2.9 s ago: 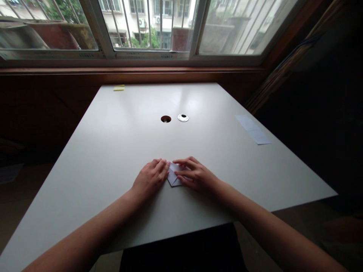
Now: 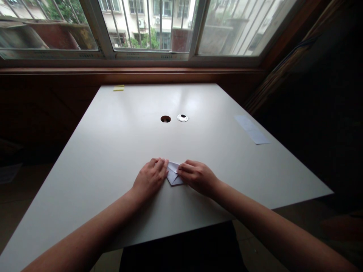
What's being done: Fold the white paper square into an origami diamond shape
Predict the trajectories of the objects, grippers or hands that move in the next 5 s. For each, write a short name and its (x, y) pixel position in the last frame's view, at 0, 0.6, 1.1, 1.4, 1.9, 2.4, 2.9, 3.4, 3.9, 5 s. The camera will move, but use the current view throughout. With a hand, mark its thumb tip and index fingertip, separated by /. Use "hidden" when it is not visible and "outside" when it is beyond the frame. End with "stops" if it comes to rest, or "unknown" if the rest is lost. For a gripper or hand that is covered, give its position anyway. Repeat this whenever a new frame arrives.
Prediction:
folded white origami paper: (174, 172) (174, 172) (175, 173) (175, 173) (175, 174) (175, 174) (175, 173) (175, 174) (175, 169) (180, 164)
left hand: (166, 171)/(169, 161) (167, 172)/(167, 161) (165, 174)/(172, 166) (165, 173)/(172, 166) (165, 173)/(172, 166) (165, 173)/(172, 166) (165, 174)/(171, 166) (164, 173)/(172, 166) (168, 174)/(171, 163) (173, 181)/(180, 169)
right hand: (181, 175)/(180, 176) (182, 180)/(177, 175) (182, 179)/(177, 174) (179, 169)/(173, 164) (178, 168)/(173, 165) (178, 168)/(177, 168) (179, 168)/(179, 168) (188, 172)/(184, 170) (180, 180)/(175, 169) (190, 171)/(182, 165)

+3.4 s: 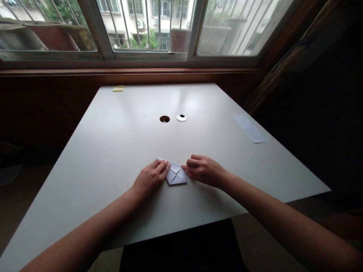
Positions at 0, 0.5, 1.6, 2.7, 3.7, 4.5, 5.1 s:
folded white origami paper: (174, 172) (174, 167) (178, 163) (174, 172) stops
left hand: (163, 172)/(170, 165) (167, 172)/(170, 162) (171, 180)/(178, 168) (174, 180)/(171, 173) (172, 175)/(169, 175) (178, 183)/(174, 178) (179, 182)/(174, 179)
right hand: (186, 171)/(183, 169) (179, 179)/(174, 168) (188, 169)/(181, 164) (187, 180)/(179, 173) (185, 182)/(182, 178) stops

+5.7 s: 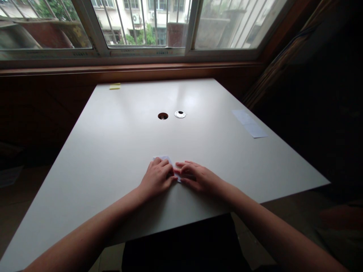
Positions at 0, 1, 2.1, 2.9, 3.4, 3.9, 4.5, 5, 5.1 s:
left hand: (176, 178)/(172, 177) (175, 177)/(173, 176) (175, 177)/(173, 176) (176, 178)/(173, 176) (176, 177)/(173, 176) (169, 170)/(170, 168) (170, 173)/(167, 170) (169, 170)/(168, 170) (169, 170)/(168, 170)
right hand: (183, 181)/(181, 176) (189, 188)/(179, 186) (186, 188)/(182, 189) (190, 191)/(184, 190) (192, 190)/(182, 185) (191, 190)/(182, 186) (189, 190)/(179, 183) (186, 190)/(176, 181) (185, 190)/(176, 181)

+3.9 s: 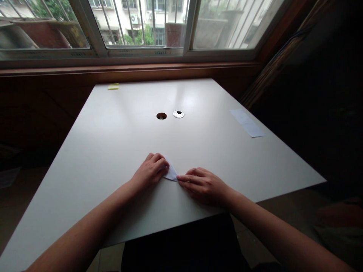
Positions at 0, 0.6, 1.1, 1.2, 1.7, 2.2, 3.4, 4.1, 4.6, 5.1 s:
folded white origami paper: (169, 169) (169, 168) (169, 167) (169, 167) (168, 167) (166, 166) (167, 164) (166, 164) (165, 163) (165, 161)
left hand: (167, 169)/(169, 168) (169, 172)/(166, 169) (168, 169)/(166, 169) (168, 169)/(166, 169) (163, 167)/(159, 171) (161, 166)/(159, 168) (167, 179)/(177, 177) (155, 170)/(162, 164) (155, 169)/(161, 154) (157, 169)/(166, 163)
right hand: (189, 189)/(180, 185) (187, 189)/(177, 182) (184, 189)/(175, 180) (183, 189)/(174, 180) (183, 188)/(174, 179) (184, 187)/(176, 179) (189, 185)/(180, 179) (189, 185)/(181, 181) (182, 182)/(173, 170) (177, 173)/(169, 168)

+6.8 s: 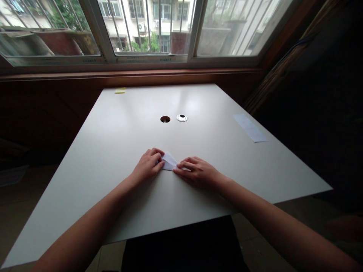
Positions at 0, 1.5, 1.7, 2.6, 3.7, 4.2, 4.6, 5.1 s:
left hand: (164, 163)/(161, 165) (159, 163)/(165, 160) (160, 163)/(165, 160) (159, 162)/(165, 158) (160, 163)/(165, 160) (166, 168)/(173, 162) (166, 166)/(175, 162) (162, 164)/(170, 158)
right hand: (183, 176)/(174, 171) (169, 178)/(162, 168) (168, 179)/(161, 168) (179, 171)/(173, 165) (181, 172)/(174, 164) (182, 168)/(174, 164) (180, 169)/(173, 165) (185, 165)/(181, 162)

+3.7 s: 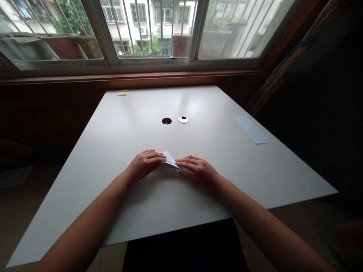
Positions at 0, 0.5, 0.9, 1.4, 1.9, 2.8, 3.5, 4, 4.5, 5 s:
folded white origami paper: (168, 159) (170, 161) (170, 160) (170, 159) (165, 162) (162, 144) (154, 151) (161, 159) stops
left hand: (162, 164)/(167, 162) (167, 170)/(174, 163) (167, 167)/(176, 164) (163, 165)/(171, 160) (162, 159)/(159, 144) (159, 152)/(160, 145) (156, 150)/(145, 136) (163, 158)/(155, 139) (161, 156)/(155, 139) (156, 152)/(160, 148)
right hand: (182, 174)/(175, 166) (183, 170)/(175, 165) (181, 171)/(174, 166) (186, 166)/(182, 164) (183, 161)/(180, 161) (177, 151)/(175, 156) (170, 155)/(169, 157) (169, 157)/(167, 151) (171, 155)/(167, 150) (172, 155)/(169, 150)

